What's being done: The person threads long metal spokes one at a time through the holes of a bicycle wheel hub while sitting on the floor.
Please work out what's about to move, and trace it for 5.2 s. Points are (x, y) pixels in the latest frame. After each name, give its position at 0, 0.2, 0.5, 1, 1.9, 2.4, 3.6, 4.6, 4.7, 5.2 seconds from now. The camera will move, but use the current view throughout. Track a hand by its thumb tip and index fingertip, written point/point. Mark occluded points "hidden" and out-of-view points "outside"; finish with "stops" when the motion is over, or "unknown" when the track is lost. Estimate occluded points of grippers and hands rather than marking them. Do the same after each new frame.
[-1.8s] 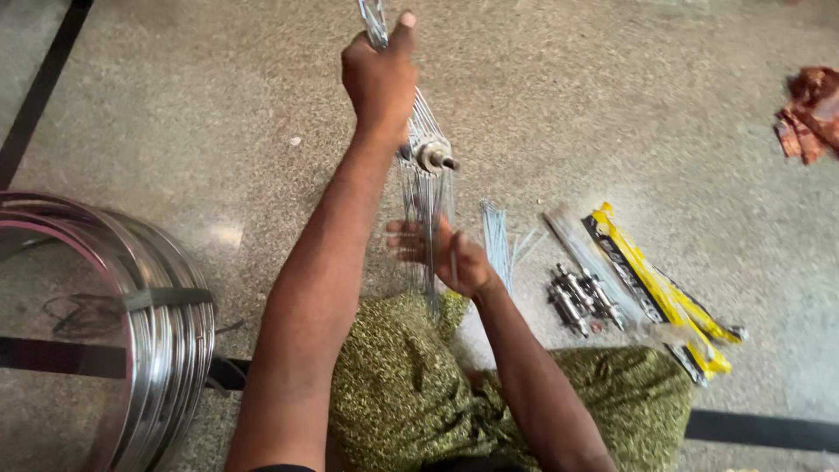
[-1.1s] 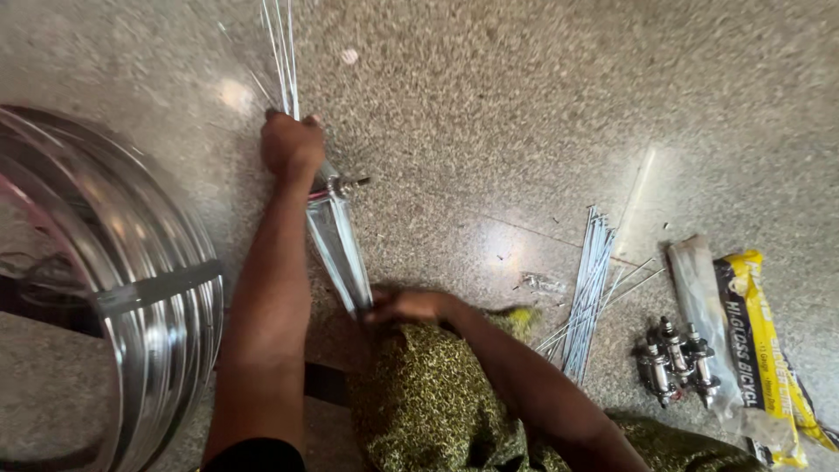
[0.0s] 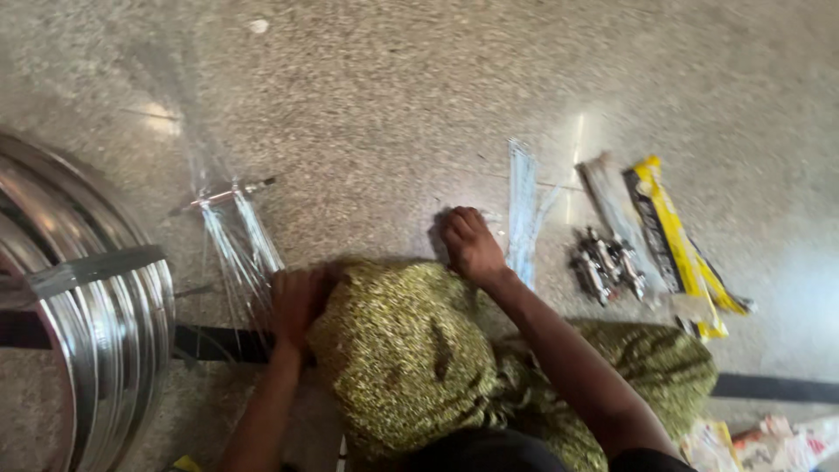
chrome wheel hub: (591, 273) (591, 273) (601, 269) (561, 322) (568, 216) (619, 218) (581, 219) (721, 285) (718, 278) (724, 276)
large bunch of metal spokes: (522, 214) (522, 214) (522, 214) (522, 214) (522, 214) (531, 233) (642, 355) outside outside outside
left hand: (333, 286)/(320, 275) (319, 302)/(309, 288) (289, 323)/(278, 314) (528, 291)/(518, 270) (532, 164)/(536, 166) (576, 241)/(593, 187) (570, 193)/(560, 189) (710, 284)/(708, 257) (706, 274)/(702, 246) (703, 270)/(703, 244)
right hand: (450, 246)/(442, 230) (550, 261)/(545, 255) (585, 281)/(605, 272) (564, 289)/(551, 288) (531, 237)/(547, 237) (534, 226)/(540, 226) (643, 356)/(621, 364) outside outside (812, 336)/(775, 301)

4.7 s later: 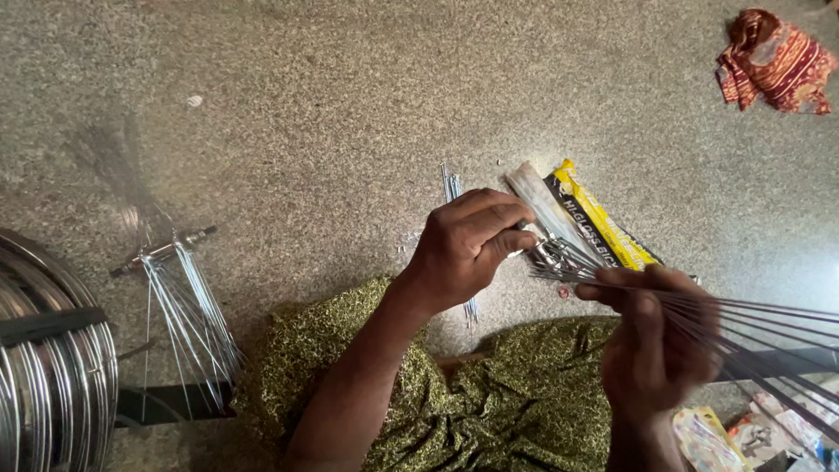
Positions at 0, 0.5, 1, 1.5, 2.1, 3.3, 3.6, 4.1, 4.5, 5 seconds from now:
chrome wheel hub: (514, 235) (509, 232) (511, 234) (499, 228) (494, 231) stops
large bunch of metal spokes: (695, 316) (680, 301) (652, 286) (692, 307) (507, 288) (674, 299) (668, 298) (576, 314) (674, 297) (666, 303)
left hand: (538, 240)/(532, 218) (533, 236)/(528, 215) (534, 238)/(533, 218) (524, 228)/(524, 218) (524, 235)/(514, 222) (536, 239)/(529, 229) (535, 241)/(529, 231) (534, 241)/(532, 227) (526, 230)/(530, 227) (532, 242)/(530, 233)
right hand: (654, 293)/(647, 271) (610, 271)/(589, 251) (565, 250)/(555, 241) (641, 273)/(612, 250) (542, 261)/(531, 255) (619, 264)/(591, 243) (604, 257)/(580, 240) (540, 253)/(542, 254) (626, 260)/(597, 241) (611, 264)/(581, 246)

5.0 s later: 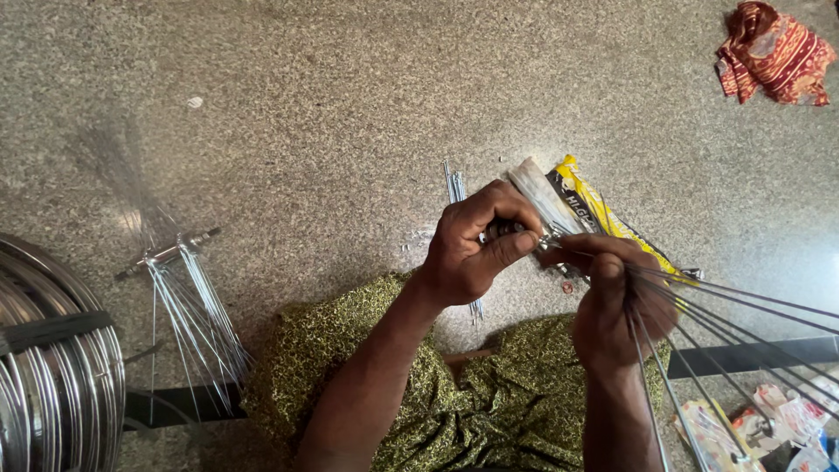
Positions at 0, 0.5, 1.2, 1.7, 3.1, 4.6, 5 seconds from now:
large bunch of metal spokes: (669, 295) (664, 295) (664, 285) (641, 278) (652, 275) (672, 296) (680, 295)
left hand: (533, 238)/(531, 230) (533, 235)/(529, 230) (523, 224)/(520, 215) (526, 226)/(522, 216) (541, 233)/(520, 221) stops
right hand: (612, 259)/(582, 242) (604, 258)/(574, 240) (617, 245)/(586, 235) (585, 234)/(565, 227) (611, 322)/(605, 315) (592, 259)/(573, 250) (602, 258)/(583, 248)

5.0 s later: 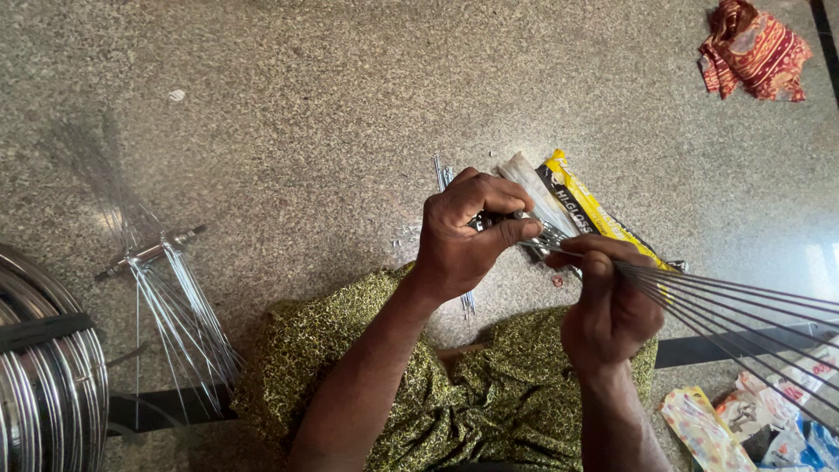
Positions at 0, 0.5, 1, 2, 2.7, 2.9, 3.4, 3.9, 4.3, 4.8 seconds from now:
large bunch of metal spokes: (678, 291) (624, 243) (673, 279) (688, 259) (679, 266) (687, 267) (682, 238) (605, 238) (705, 252) (613, 194)
left hand: (537, 229)/(520, 215) (536, 228)/(525, 213) (534, 229)/(523, 212) (532, 223)/(533, 210) (539, 229)/(537, 216) (538, 230)/(535, 216) (538, 230)/(535, 217) stops
right hand: (601, 255)/(581, 244) (557, 247)/(546, 248) (601, 248)/(576, 235) (617, 240)/(595, 231) (594, 241)/(572, 233) (601, 241)/(579, 233) (614, 225)/(592, 221) (554, 248)/(553, 252) (657, 233)/(608, 237) (566, 214)/(565, 229)

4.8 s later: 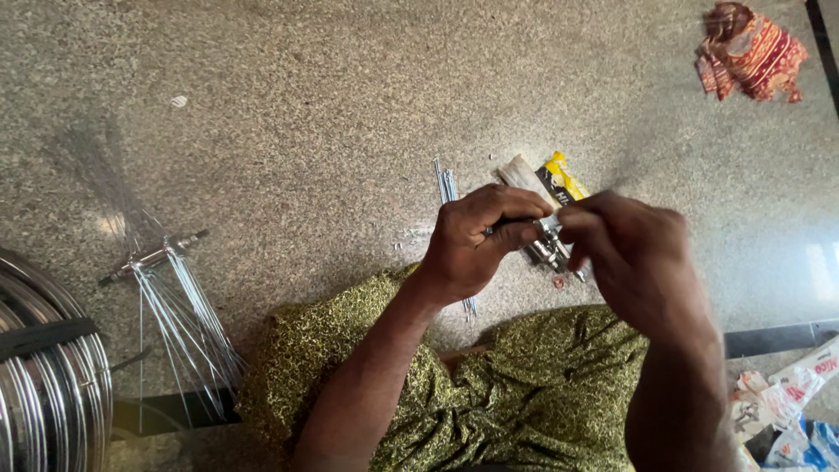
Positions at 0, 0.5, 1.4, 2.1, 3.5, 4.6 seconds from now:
chrome wheel hub: (505, 231) (501, 226) (508, 233) (491, 217) (501, 233) (491, 221)
large bunch of metal spokes: (613, 190) (709, 211) (694, 201) (618, 219) (719, 223) hidden
left hand: (540, 233)/(540, 219) (535, 226)/(534, 216) (535, 222)/(539, 212) (517, 202)/(525, 199) (539, 240)/(531, 230) (510, 207)/(504, 203)
right hand: (568, 211)/(566, 225) (683, 209)/(641, 211) (662, 194)/(627, 205) (616, 195)/(595, 207) (677, 227)/(630, 226) (467, 237)/(479, 236)

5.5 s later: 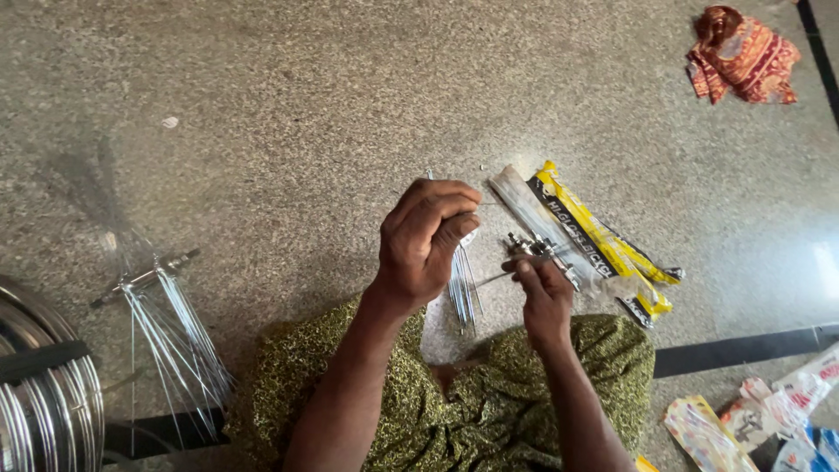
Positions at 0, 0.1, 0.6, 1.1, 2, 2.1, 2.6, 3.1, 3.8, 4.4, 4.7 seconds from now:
chrome wheel hub: (464, 232) (460, 232) (481, 234) (478, 236) (480, 240) (483, 238) (479, 236) (482, 247) (481, 248) (463, 270) (454, 279)
small bunch of metal spokes: (527, 266) (531, 269) (690, 304) (625, 257) (645, 191) (586, 194) (657, 205) (656, 178) hidden hidden hidden
left hand: (474, 215)/(472, 212) (474, 215)/(472, 210) (498, 217)/(496, 212) (497, 217)/(494, 212) (500, 226)/(505, 215) (492, 219)/(502, 211) (492, 217)/(498, 213) (492, 223)/(506, 221) (493, 227)/(500, 224) (478, 250)/(486, 249) (468, 256)/(475, 252)
right hand: (527, 263)/(514, 265) (522, 273)/(513, 272) (664, 292)/(634, 270) (567, 233)/(548, 235) (587, 193)/(560, 209) (523, 220)/(531, 230) (628, 206)/(589, 212) (618, 182)/(585, 192) (490, 261)/(502, 217) (439, 295)/(440, 259) (444, 295)/(442, 277)

